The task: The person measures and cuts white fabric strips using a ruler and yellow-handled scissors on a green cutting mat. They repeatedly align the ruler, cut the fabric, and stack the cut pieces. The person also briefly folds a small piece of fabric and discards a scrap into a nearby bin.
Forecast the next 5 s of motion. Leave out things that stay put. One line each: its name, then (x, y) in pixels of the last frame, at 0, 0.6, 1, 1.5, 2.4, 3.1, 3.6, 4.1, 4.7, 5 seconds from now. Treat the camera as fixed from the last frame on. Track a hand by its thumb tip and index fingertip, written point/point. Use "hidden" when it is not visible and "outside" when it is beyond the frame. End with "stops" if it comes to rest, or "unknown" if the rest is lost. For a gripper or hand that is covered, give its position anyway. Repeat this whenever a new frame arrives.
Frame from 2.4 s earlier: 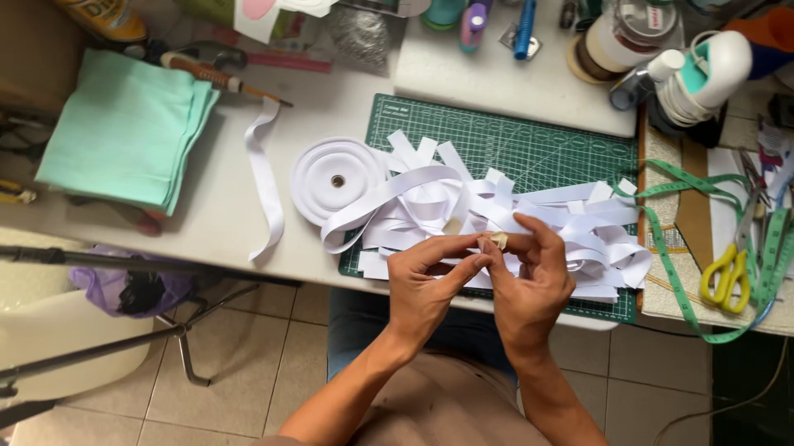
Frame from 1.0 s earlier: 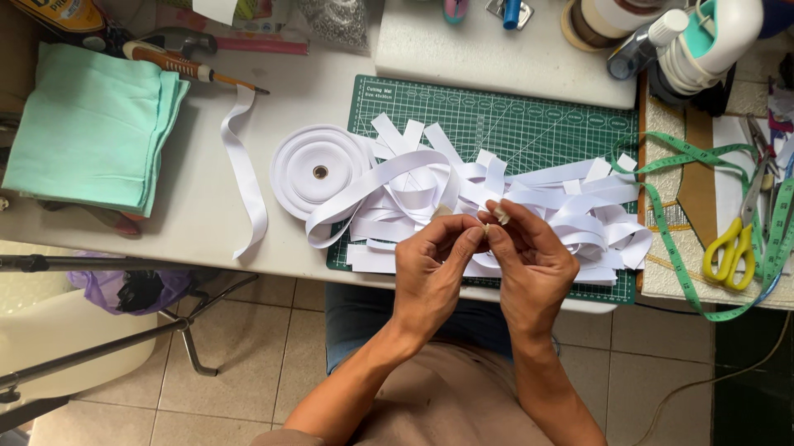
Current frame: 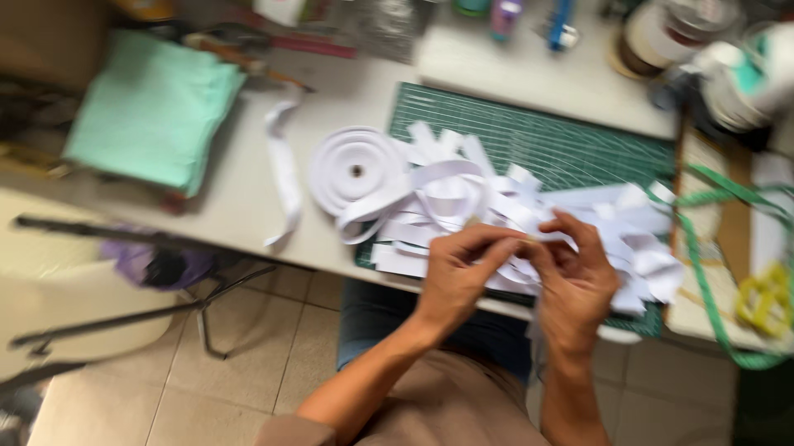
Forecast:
taped ribbon end scrap: (471, 225) (471, 225) (471, 225) (471, 225) (471, 225) (471, 225) (471, 225) (477, 201) (559, 174) (559, 172)
small piece of beige tape: (531, 238) (517, 230) (533, 248) (509, 255) hidden hidden hidden hidden hidden hidden
left hand: (514, 245)/(524, 236) (507, 237)/(517, 228) (513, 250)/(529, 251) (494, 259)/(500, 262) (130, 270)/(130, 270) (274, 290)/(285, 300) (409, 210)/(410, 202) (472, 208)/(478, 199) (541, 210)/(525, 213) (539, 197)/(549, 188)
right hand: (530, 241)/(543, 225) (518, 244)/(524, 230) (521, 250)/(533, 249) (505, 259)/(511, 247) (554, 279)/(546, 266) (594, 282)/(589, 269) (529, 281)/(522, 261) (661, 303)/(665, 284) (732, 294)/(769, 290) (747, 300)/(773, 302)

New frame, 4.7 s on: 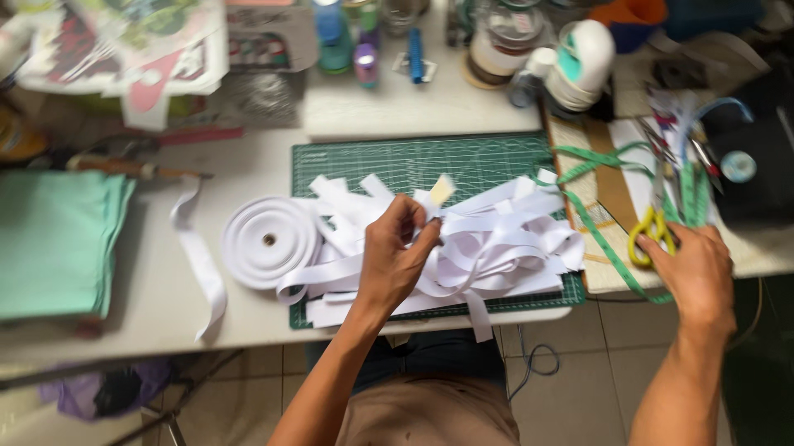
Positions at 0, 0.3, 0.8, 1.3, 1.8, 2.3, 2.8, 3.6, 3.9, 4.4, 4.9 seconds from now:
yellow-handled scissors: (654, 217) (661, 216) (628, 307) (475, 301) (473, 301) (473, 297) (468, 301) (533, 309) (661, 204) hidden hidden
taped ribbon end scrap: (440, 190) (437, 189) (443, 203) (460, 230) (465, 238) (457, 231) (450, 234) (371, 205) (404, 214) (486, 229) (315, 221)
left hand: (438, 225)/(425, 232) (428, 216)/(436, 205) (429, 218)/(432, 209) (441, 242)/(430, 225) (445, 248)/(438, 230) (442, 249)/(427, 202) (444, 249)/(446, 233) (378, 214)/(379, 208) (405, 220)/(408, 215) (476, 244)/(476, 235) (330, 253)/(334, 237)
right hand: (641, 241)/(668, 229) (656, 242)/(677, 237) (614, 337)/(597, 297) (482, 352)/(450, 298) (475, 347)/(448, 292) (464, 340)/(455, 303) (458, 345)/(454, 312) (514, 303)/(525, 310) (643, 228)/(660, 214) (553, 202)/(557, 185) (461, 226)/(465, 224)

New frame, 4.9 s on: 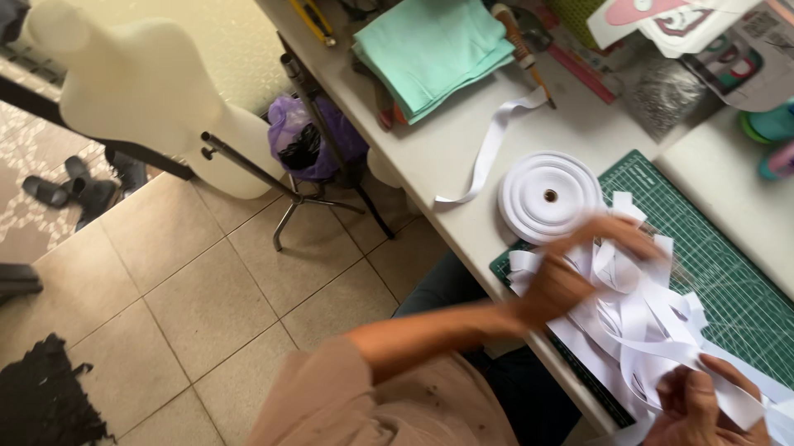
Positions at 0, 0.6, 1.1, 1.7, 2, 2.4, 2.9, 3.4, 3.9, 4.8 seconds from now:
roll of white ribbon: (550, 197) (550, 197) (550, 197) (550, 197) (550, 197) (550, 197) (517, 207) (490, 192) stops
white ribbon strip: hidden hidden hidden hidden hidden (666, 418) (652, 304) (739, 291) (708, 282) (721, 276)
taped ribbon end scrap: (664, 256) (346, 228) hidden hidden hidden hidden hidden hidden hidden hidden
left hand: (639, 287)/(645, 278) (343, 216)/(340, 225) (277, 149)/(270, 135) (562, 313)/(564, 316) (676, 362)/(640, 361) (576, 305)/(556, 299) (584, 206)/(561, 203) (664, 188)/(650, 181) (651, 206)/(639, 199) (649, 205)/(640, 192)
right hand: (696, 374)/(696, 376) (685, 363)/(694, 364) (676, 380)/(678, 387) (677, 392)/(669, 362) (685, 408)/(708, 383) outside (722, 398)/(717, 386) outside (748, 375)/(775, 365) (755, 366)/(793, 356)

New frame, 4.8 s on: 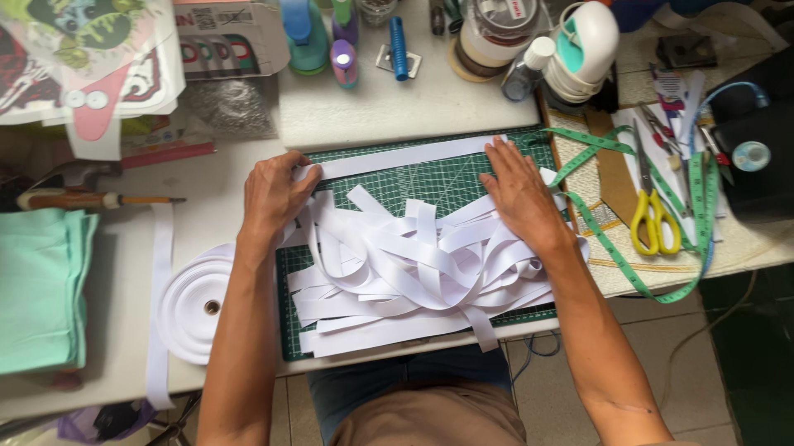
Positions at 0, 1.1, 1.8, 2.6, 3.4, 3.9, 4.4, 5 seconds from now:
yellow-handled scissors: (649, 201) (649, 201) (649, 201) (649, 201) (649, 201) (649, 201) (651, 205) (448, 346)
white ribbon strip: (407, 155) (399, 153) (403, 154) (392, 153) (391, 153) (425, 153) (431, 159) (424, 172)
left hand: (319, 169)/(307, 164) (306, 163)/(297, 163) (299, 168)/(297, 165) (271, 161)/(267, 158) (280, 161)/(273, 154) (344, 195)/(342, 186) (416, 249)/(420, 248) (372, 243)/(378, 235)
right hand: (483, 178)/(490, 146) (481, 182)/(487, 146) (482, 176)/(488, 143) (480, 178)/(487, 145) (484, 169)/(484, 142) (552, 203)/(558, 179) (648, 223)/(659, 204) (464, 391)/(427, 346)

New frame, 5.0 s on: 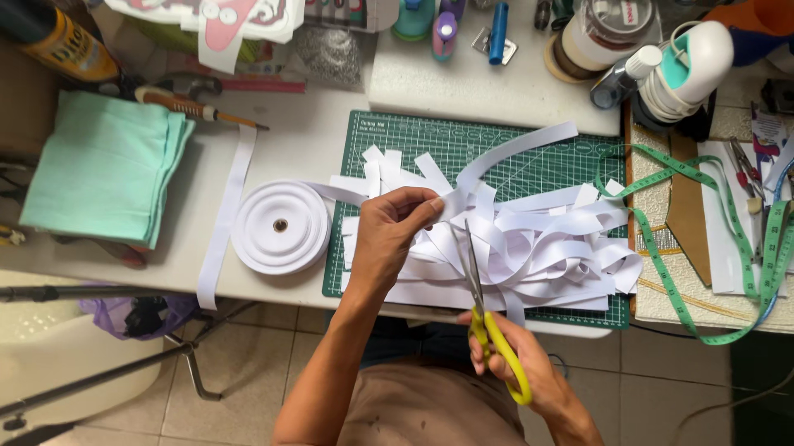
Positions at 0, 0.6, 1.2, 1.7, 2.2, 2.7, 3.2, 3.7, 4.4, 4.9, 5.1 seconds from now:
yellow-handled scissors: (485, 320) (479, 291) (478, 290) (495, 298) (717, 245) (677, 224) (678, 221) (678, 221) (672, 221) (692, 215) (692, 215)
white ribbon strip: (502, 151) (506, 151) (506, 150) (502, 152) (502, 152) (502, 152) (489, 160) (449, 238) (464, 278) hidden hidden
left hand: (439, 204)/(444, 199) (454, 228)/(450, 214) (450, 224)/(447, 213) (449, 226)/(448, 216) (431, 223)/(429, 212) (419, 227)/(417, 219) (414, 231)/(412, 223) (324, 176)/(319, 170) (365, 189)/(363, 179) (454, 254)/(449, 236) (448, 251)/(446, 240)
right hand: (493, 363)/(459, 321) (467, 332)/(458, 294) (465, 327)/(460, 300) (486, 332)/(481, 307) (700, 267)/(721, 262) (674, 228)/(695, 236) (548, 140)/(550, 120) (490, 334)/(473, 318) (637, 246)/(655, 225) (450, 266)/(446, 247) (462, 259)/(455, 248)

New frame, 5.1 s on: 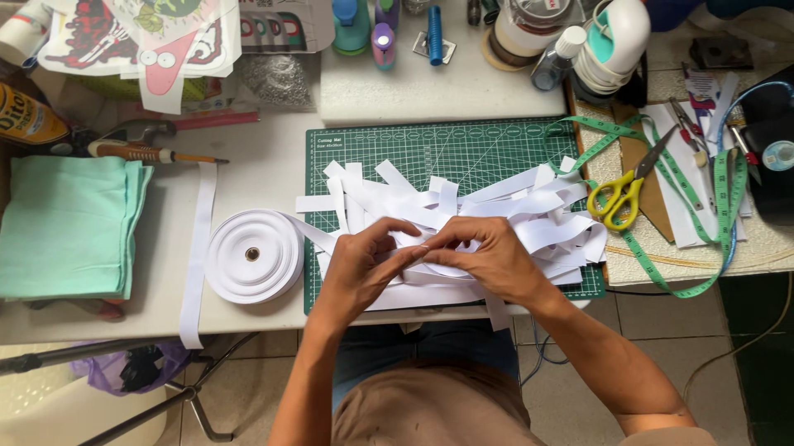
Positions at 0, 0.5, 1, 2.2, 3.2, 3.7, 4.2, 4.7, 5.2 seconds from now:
left hand: (416, 249)/(413, 238) (335, 206)/(335, 210) (348, 146)/(343, 145) (338, 147)/(333, 150) (313, 137)/(308, 136) (310, 139)/(305, 138) (307, 144)/(301, 141) (315, 143)/(304, 141) (313, 137)/(306, 136)
right hand: (431, 255)/(424, 244) (555, 173)/(552, 169) (528, 156)/(534, 132) (505, 164)/(520, 137) (507, 162)/(515, 138) (508, 166)/(515, 141) (507, 167)/(515, 140) (508, 163)/(518, 138) (511, 156)/(515, 138)

